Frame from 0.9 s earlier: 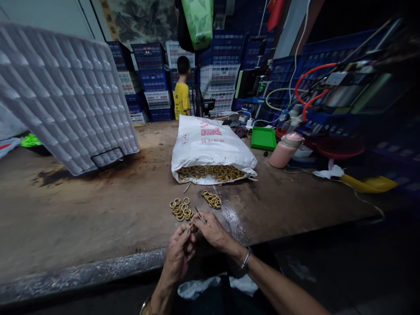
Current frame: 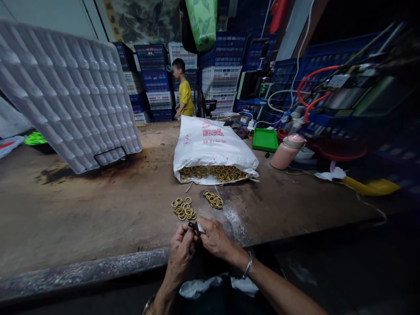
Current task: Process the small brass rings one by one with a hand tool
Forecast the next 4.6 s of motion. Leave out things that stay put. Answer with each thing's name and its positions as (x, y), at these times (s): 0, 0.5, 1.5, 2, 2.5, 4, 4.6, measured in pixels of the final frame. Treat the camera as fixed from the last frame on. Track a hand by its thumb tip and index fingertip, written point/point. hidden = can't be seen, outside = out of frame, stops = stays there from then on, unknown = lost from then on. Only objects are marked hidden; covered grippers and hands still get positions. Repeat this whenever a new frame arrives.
small metal snips: (198, 227) (196, 229) (191, 193) (194, 221) (196, 219) (195, 224) (173, 200)
bunch of brass rings: (192, 229) (191, 231) (184, 247) hidden hidden hidden (171, 255)
small brass ring: hidden hidden hidden (187, 225) (189, 225) (192, 237) hidden
left hand: (193, 227)/(192, 231) (192, 229)/(191, 234) (186, 232)/(186, 230) (185, 225)/(186, 230) (189, 228)/(190, 236) (190, 239)/(190, 249) (174, 236)/(176, 230)
right hand: (203, 233)/(197, 232) (204, 234)/(196, 229) (195, 199)/(192, 196) (189, 224)/(188, 226) (190, 223)/(192, 229) (205, 230)/(196, 227) (177, 204)/(177, 203)

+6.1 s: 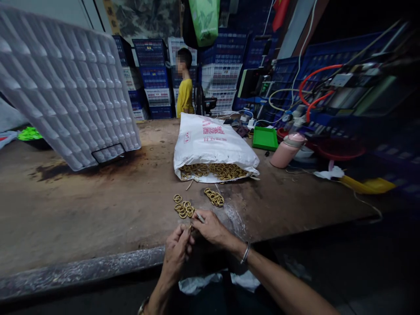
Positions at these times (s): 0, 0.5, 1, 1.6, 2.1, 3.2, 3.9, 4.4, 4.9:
small metal snips: (199, 217) (202, 215) (195, 228) (187, 192) (178, 190) (192, 216) (188, 225) (194, 214) (181, 194)
small brass ring: hidden hidden hidden hidden hidden (184, 223) (183, 225) (188, 232) hidden
left hand: (189, 226)/(191, 238) (191, 225)/(191, 233) (192, 226)/(191, 234) (186, 228)/(190, 235) (179, 227)/(183, 232) (187, 225)/(188, 226) (184, 225)/(184, 229) (186, 233)/(186, 242) (176, 230)/(180, 228)
right hand: (193, 222)/(195, 227) (197, 218)/(198, 224) (205, 236)/(195, 232) (190, 196)/(188, 198) (180, 196)/(180, 196) (186, 218)/(188, 224) (197, 230)/(189, 229) (201, 221)/(195, 218) (182, 199)/(182, 197)

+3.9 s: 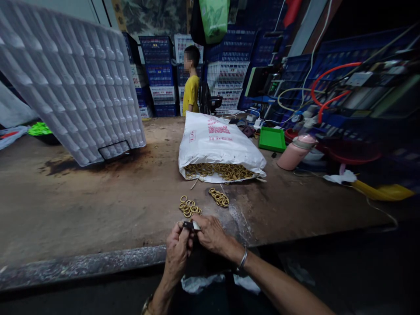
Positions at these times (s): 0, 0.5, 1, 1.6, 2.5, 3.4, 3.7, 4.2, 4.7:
small metal snips: (193, 225) (198, 214) (185, 193) (189, 199) (203, 218) (197, 229) (207, 209) (190, 197) (198, 199)
bunch of brass rings: hidden hidden (180, 248) (179, 235) (194, 247) (194, 250) (194, 251) (189, 249) (185, 245)
small brass ring: (188, 224) (194, 231) hidden hidden hidden hidden hidden hidden hidden
small brass ring: hidden hidden hidden (187, 210) (196, 224) (194, 226) (199, 230) hidden hidden
left hand: (189, 224)/(189, 229) (191, 233)/(191, 242) (181, 229)/(184, 227) (179, 218)/(180, 217) (196, 226)/(196, 234) (193, 227)/(192, 231) (196, 232)/(197, 239) (192, 229)/(191, 232) (187, 226)/(187, 227)
right hand: (201, 230)/(194, 228) (206, 221)/(200, 217) (186, 198)/(187, 196) (186, 202)/(187, 204) (198, 222)/(200, 227) (206, 234)/(197, 229) (214, 215)/(208, 213) (193, 202)/(191, 202) (197, 202)/(195, 202)

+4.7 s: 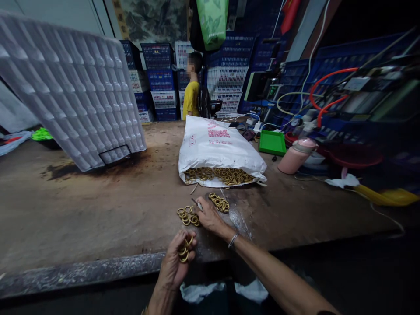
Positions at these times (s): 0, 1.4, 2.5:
small metal snips: (198, 204) (203, 227) (202, 233)
bunch of brass rings: (184, 252) (191, 261) hidden
small brass ring: (196, 220) (195, 234) (200, 244)
left hand: (186, 232)/(186, 233) (195, 238)/(196, 242) (203, 249)/(199, 258)
right hand: (197, 207)/(195, 207) (195, 227)/(198, 234) (210, 240)/(203, 238)

